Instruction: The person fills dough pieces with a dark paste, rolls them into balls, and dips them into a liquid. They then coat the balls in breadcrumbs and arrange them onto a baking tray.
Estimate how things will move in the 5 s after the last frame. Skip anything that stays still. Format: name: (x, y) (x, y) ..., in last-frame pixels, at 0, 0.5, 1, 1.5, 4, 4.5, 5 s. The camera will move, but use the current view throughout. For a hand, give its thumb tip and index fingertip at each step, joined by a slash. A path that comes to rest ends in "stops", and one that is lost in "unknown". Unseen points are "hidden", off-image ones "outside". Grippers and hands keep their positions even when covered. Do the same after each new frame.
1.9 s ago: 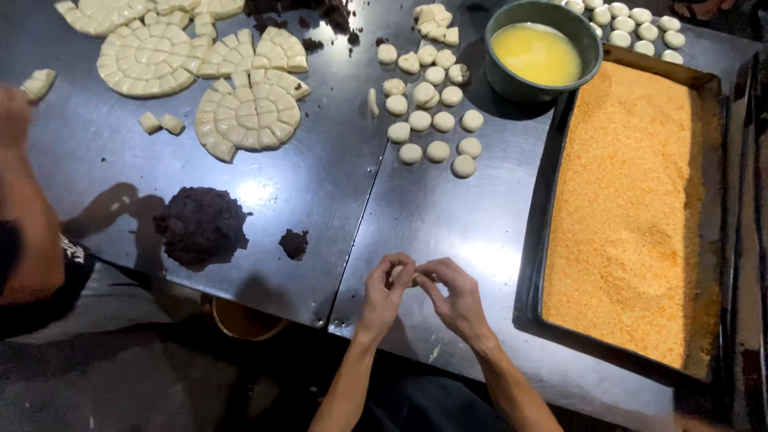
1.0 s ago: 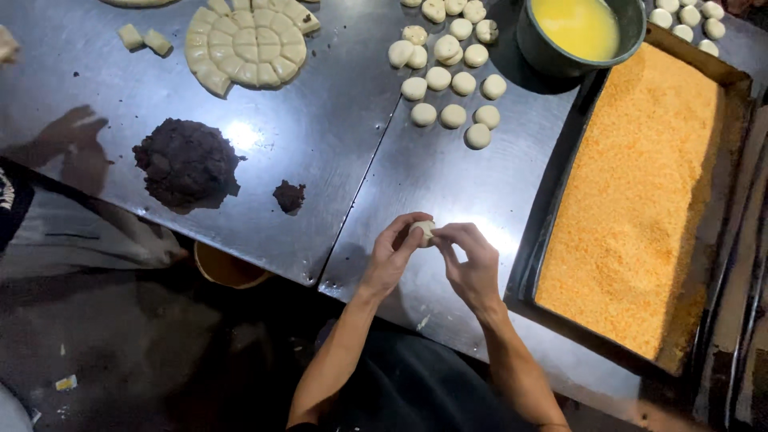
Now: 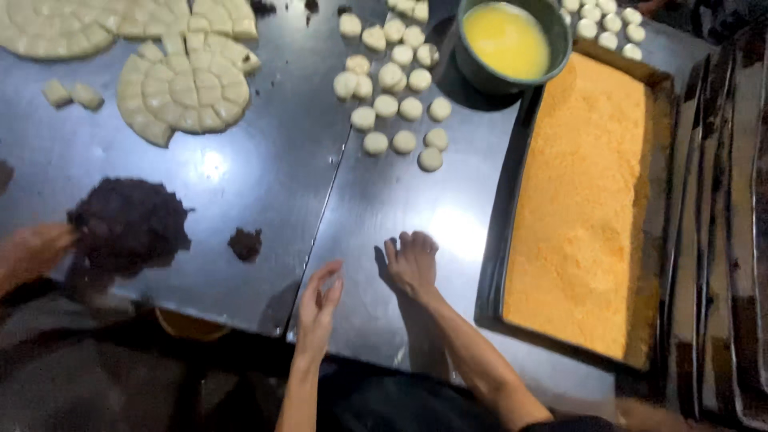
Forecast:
filled dough ball: (414, 272) (415, 278) (406, 220) (387, 158) stops
pale cut dough piece: (247, 60) (247, 60) (247, 60) (247, 60) hidden (251, 37) (255, 64)
left hand: (339, 287)/(340, 270) (305, 300)/(311, 286) (281, 304)/(289, 294) (286, 200)/(288, 192) outside (246, 44)/(250, 36) (249, 68)/(253, 65)
right hand: (391, 250)/(401, 244) (416, 279)/(418, 261) (402, 220)/(405, 210) (379, 224)/(380, 215) unknown

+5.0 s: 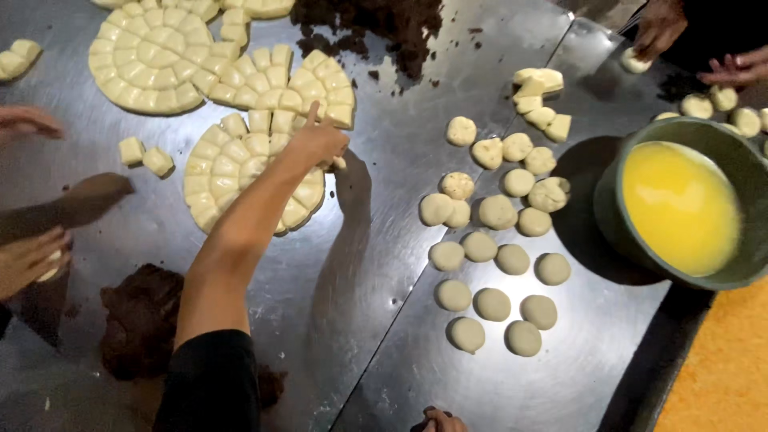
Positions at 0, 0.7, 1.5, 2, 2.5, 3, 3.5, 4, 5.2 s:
pale cut dough piece: (337, 161) (385, 415) outside outside outside outside outside outside outside
small lump of dark paste: (269, 386) (269, 386) (247, 384) (258, 388) stops
left hand: (332, 157)/(339, 152) (392, 395)/(403, 372) outside outside outside/(343, 429) outside outside outside outside
right hand: (436, 407)/(434, 404) (420, 426)/(416, 387) (261, 389)/(221, 378) (287, 387)/(283, 377) outside outside outside outside outside

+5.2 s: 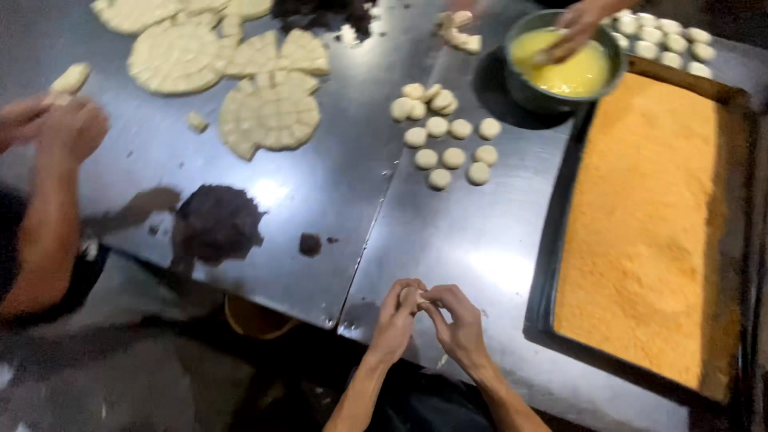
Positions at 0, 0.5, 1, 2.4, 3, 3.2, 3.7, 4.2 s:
filled dough ball: (439, 179) (439, 179) (439, 179) (439, 179) (462, 173) (469, 170) (547, 57) hidden
filled dough ball: (426, 158) (426, 158) (426, 158) (453, 146) (477, 142) (478, 136) (555, 22) (553, 26)
pale cut dough piece: (416, 299) (410, 275) (472, 276) (615, 89) (580, 76) hidden hidden hidden
left hand: (412, 287)/(422, 285) (406, 269)/(413, 264) (462, 264)/(461, 252) (456, 164)/(441, 160) (470, 166)/(472, 149) (474, 158)/(471, 140) (551, 46)/(548, 22) (544, 52)/(544, 32)
right hand: (423, 303)/(424, 292) (422, 281)/(423, 268) (479, 281)/(479, 276) (621, 86)/(623, 90) (591, 68)/(598, 69) (586, 102)/(583, 108) (502, 186)/(500, 182) (498, 191)/(498, 185)

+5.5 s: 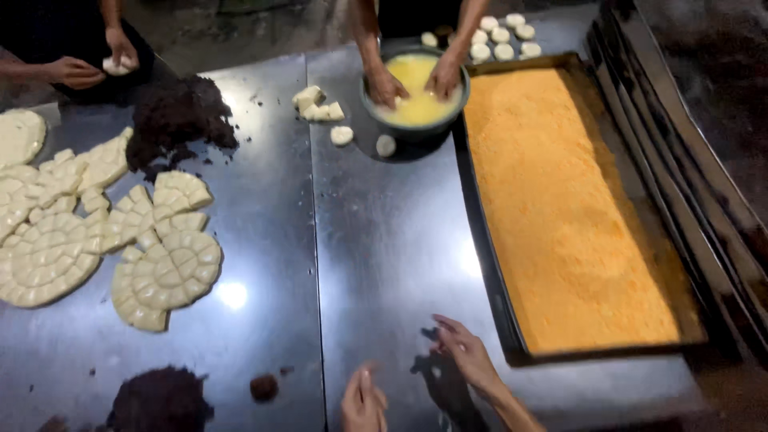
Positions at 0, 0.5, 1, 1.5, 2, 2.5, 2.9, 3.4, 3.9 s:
left hand: (372, 378)/(372, 369) outside/(394, 421) outside outside outside outside outside (579, 375)/(556, 347) (563, 253)/(509, 273)
right hand: (441, 332)/(435, 325) outside/(461, 422) outside outside outside outside outside (731, 416)/(696, 380) (619, 258)/(602, 250)

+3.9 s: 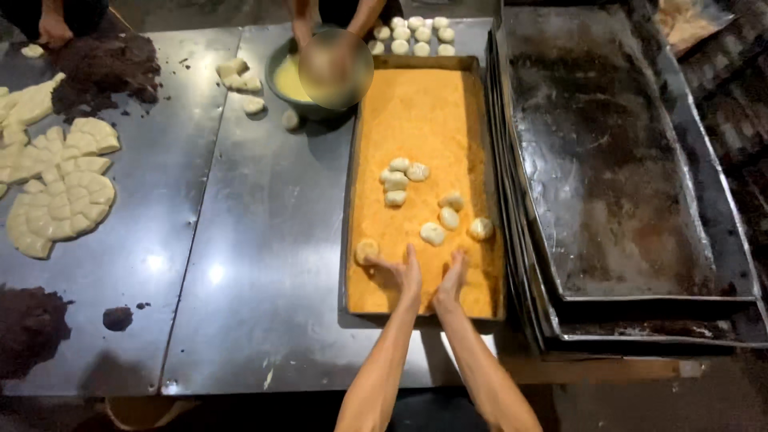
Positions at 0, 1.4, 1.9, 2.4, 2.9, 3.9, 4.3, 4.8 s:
batch of battered dough balls: (401, 179) (418, 132) (423, 148) (435, 145) (420, 133) (423, 147) (431, 147) (432, 133)
orange breadcrumbs: (422, 192) (428, 184) (433, 191) (438, 191) (428, 168) (429, 200) (436, 175) (435, 168)
left hand: (411, 240)/(365, 255) (409, 174)/(418, 176) (433, 193)/(408, 193) (409, 169)/(384, 157) (412, 156)/(408, 157) (410, 194)/(390, 191) (400, 158)/(392, 155) (403, 142)/(401, 144)
right hand: (456, 248)/(450, 241) (447, 181)/(442, 180) (454, 201)/(454, 197) (496, 164)/(493, 159) (448, 150)/(438, 149) (462, 201)/(458, 198) (485, 152)/(472, 151) (468, 137)/(451, 145)

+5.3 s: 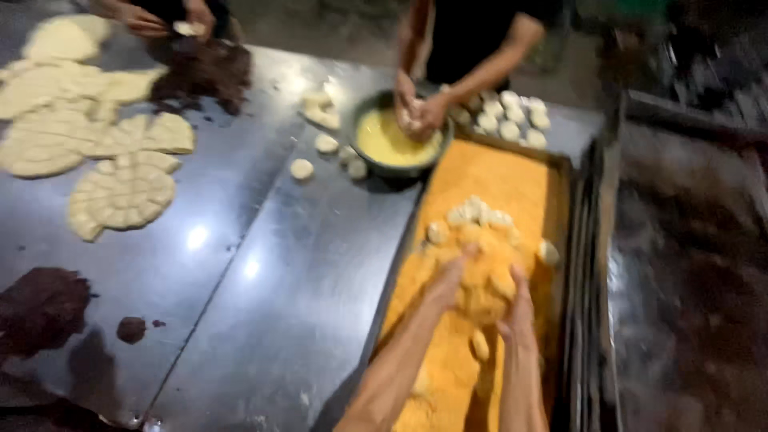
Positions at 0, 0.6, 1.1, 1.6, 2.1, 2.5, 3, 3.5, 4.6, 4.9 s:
batch of battered dough balls: (476, 240) (467, 239) (463, 228) (459, 231) (461, 244) (461, 244) (461, 244) (486, 228) (493, 213) (482, 236)
battered dough ball: (406, 363) (406, 363) (406, 363) (387, 366) hidden hidden hidden hidden hidden hidden
battered dough ball: (524, 350) (524, 350) (524, 350) (507, 346) hidden hidden hidden hidden hidden hidden
orange breadcrumbs: (478, 282) (466, 280) (464, 277) (463, 288) (465, 291) (459, 289) (463, 300) (481, 270) (480, 251) (472, 265)
left hand: (478, 239)/(492, 249) (464, 252)/(454, 239) (456, 260)/(446, 249) (423, 323)/(399, 304) (441, 291)/(421, 284) (451, 317)/(424, 310) (429, 300)/(405, 274) (453, 269)/(437, 263) (480, 208)/(480, 214) (455, 226)/(447, 217)
right hand: (513, 266)/(499, 257) (511, 257)/(501, 248) (493, 275)/(477, 263) (498, 345)/(515, 337) (519, 306)/(505, 292) (474, 334)/(463, 324) (513, 322)/(521, 313) (527, 277)/(512, 261) (519, 214)/(529, 216) (532, 237)/(533, 235)

